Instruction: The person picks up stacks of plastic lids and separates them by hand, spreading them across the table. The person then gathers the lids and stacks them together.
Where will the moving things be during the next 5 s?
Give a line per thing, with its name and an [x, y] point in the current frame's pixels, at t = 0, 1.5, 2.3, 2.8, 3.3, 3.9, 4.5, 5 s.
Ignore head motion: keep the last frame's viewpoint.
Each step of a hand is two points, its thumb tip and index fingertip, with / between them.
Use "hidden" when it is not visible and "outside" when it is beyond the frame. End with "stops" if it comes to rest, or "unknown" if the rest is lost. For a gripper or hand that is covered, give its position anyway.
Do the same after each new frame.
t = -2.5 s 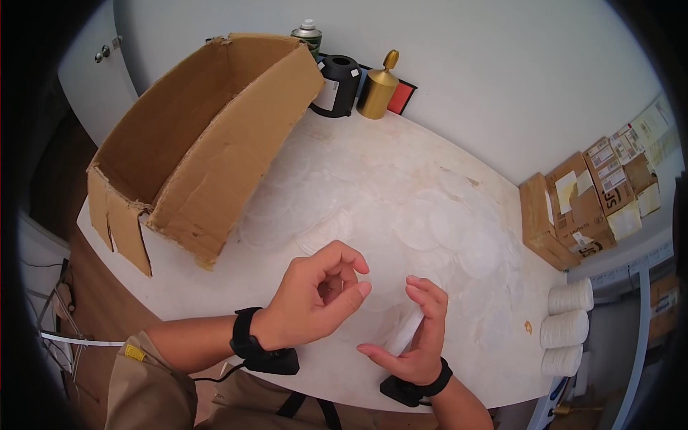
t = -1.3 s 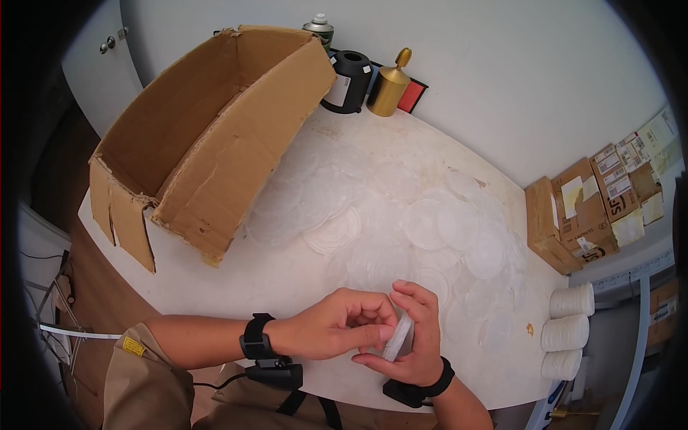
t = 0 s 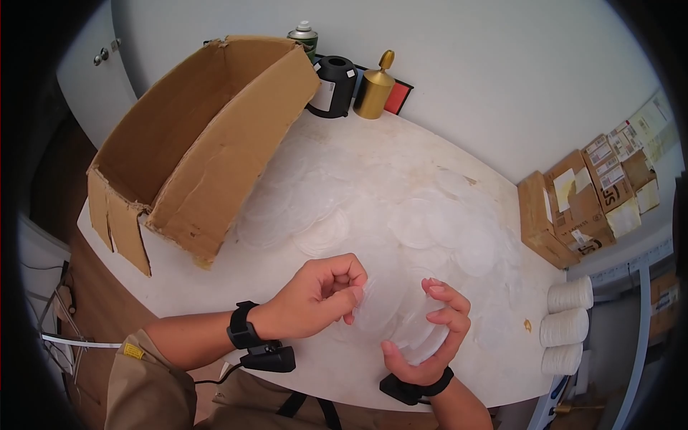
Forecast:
thin stack of clear plastic lids: [421, 333] [401, 331] [395, 330] stops
left hand: [362, 293]/[360, 296] [376, 344]/[376, 335] [373, 348]/[375, 342] [374, 350]/[375, 345] [374, 350]/[375, 345] [372, 350]/[373, 345] [371, 349]/[372, 346] [369, 336]/[369, 333]
right hand: [380, 341]/[428, 315] [361, 338]/[399, 285] [360, 341]/[389, 287] [358, 343]/[389, 288] [357, 344]/[388, 287] [357, 344]/[393, 284] [357, 346]/[395, 282] [359, 353]/[407, 285]

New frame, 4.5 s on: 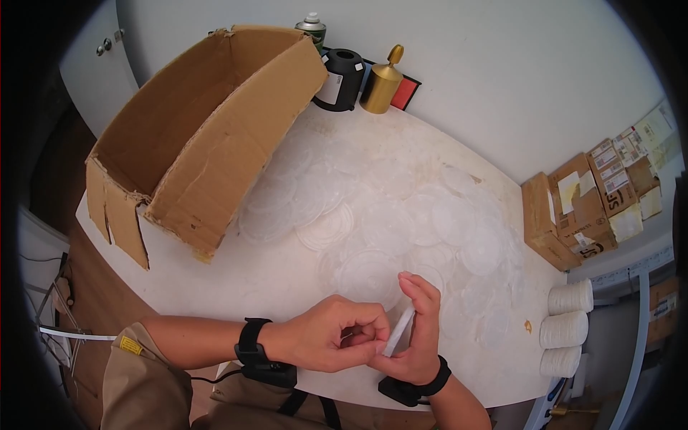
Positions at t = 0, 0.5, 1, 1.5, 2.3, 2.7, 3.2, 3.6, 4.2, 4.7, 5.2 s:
thin stack of clear plastic lids: [400, 330] [400, 326] [425, 325] [407, 315] [427, 318] [444, 294] hidden hidden hidden hidden hidden
clear plastic lid: hidden hidden [400, 307] [391, 280] hidden hidden hidden hidden hidden hidden hidden
left hand: [376, 348]/[376, 344] [374, 335]/[375, 331] [370, 308]/[366, 305] [363, 278]/[357, 272] [361, 280]/[357, 282] [338, 240]/[336, 229] [356, 285]/[368, 234] [353, 303]/[358, 278] [368, 357]/[360, 340] [373, 313]/[371, 306] [359, 299]/[360, 299]
right hand: [360, 344]/[401, 280] [363, 351]/[414, 283] [375, 350]/[447, 286] [367, 340]/[424, 274] [373, 343]/[446, 280] [399, 309]/[467, 257] [394, 299]/[445, 247] [412, 295]/[455, 255] [408, 302]/[421, 294] [407, 307]/[422, 284] [475, 314]/[499, 291]

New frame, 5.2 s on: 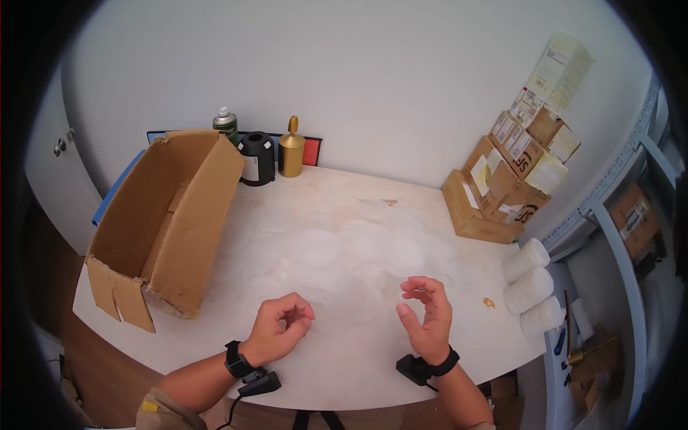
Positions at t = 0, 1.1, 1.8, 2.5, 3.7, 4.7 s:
tall stack of clear plastic lids: [541, 317] [543, 316] [512, 341] [394, 339] [334, 321] [331, 325]
left hand: [307, 321]/[307, 321] [321, 350]/[328, 344] [346, 377]/[361, 339] [334, 336]/[341, 293] [331, 349]/[325, 283] [339, 351]/[322, 293]
right hand: [400, 306]/[412, 282] [531, 319]/[563, 321] [498, 356]/[541, 328] [381, 376]/[432, 304] [340, 354]/[335, 300] [354, 343]/[354, 322]

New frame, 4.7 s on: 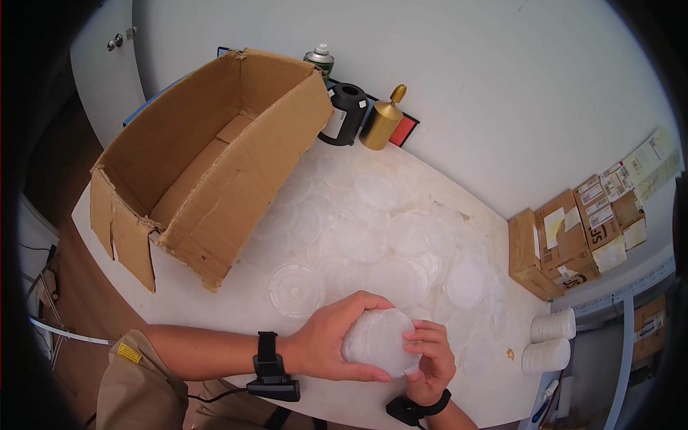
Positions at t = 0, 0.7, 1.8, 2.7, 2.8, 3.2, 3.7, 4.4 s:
clear plastic lid: hidden hidden hidden [390, 341] [392, 342] [392, 340] [431, 340] hidden
right hand: [398, 370]/[406, 346] [460, 327]/[469, 309] [417, 357]/[445, 329] [413, 344]/[423, 315] [417, 343]/[428, 316] [414, 346]/[423, 319] [438, 342]/[444, 319] [400, 351]/[406, 328]

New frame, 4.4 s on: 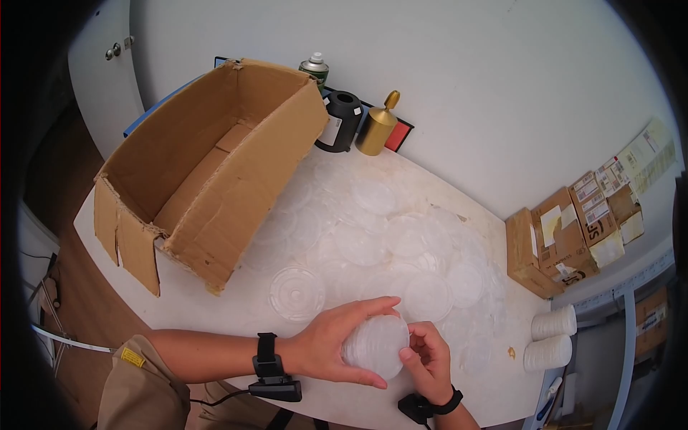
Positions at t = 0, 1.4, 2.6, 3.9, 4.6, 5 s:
left hand: [380, 386]/[394, 298] [379, 384]/[393, 316] [378, 389]/[397, 310] [379, 386]/[373, 315] [382, 386]/[371, 319] [381, 382]/[381, 320]
right hand: [400, 351]/[406, 328] [442, 327]/[425, 320] [454, 334]/[457, 322] [407, 342]/[413, 337] [407, 342]/[413, 335] [406, 341]/[405, 324]

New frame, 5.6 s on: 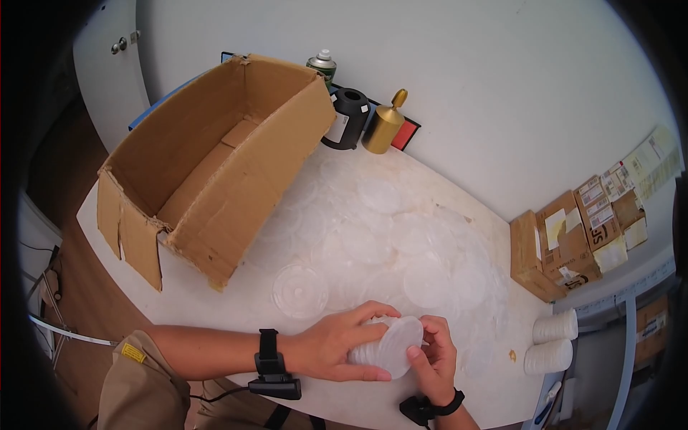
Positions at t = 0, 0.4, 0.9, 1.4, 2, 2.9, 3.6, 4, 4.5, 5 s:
clear plastic lid: [399, 346] [401, 348] [392, 352] [389, 353] [387, 354] [385, 355] hidden hidden hidden hidden
left hand: [385, 379]/[396, 339] [387, 380]/[400, 327] [377, 321]/[391, 329] [375, 331]/[379, 340] [369, 332]/[371, 339] [365, 327]/[367, 334] [368, 327]/[366, 331] [375, 332]/[375, 335] [368, 377]/[396, 311] [353, 374]/[394, 303]
right hand: [411, 346]/[414, 326] [418, 341]/[418, 328] [409, 346]/[410, 331] [405, 347]/[406, 331] [405, 351]/[412, 328] [412, 352]/[416, 340] [484, 315]/[469, 313] [423, 343]/[421, 341] [476, 315]/[459, 307] [377, 382]/[396, 341]

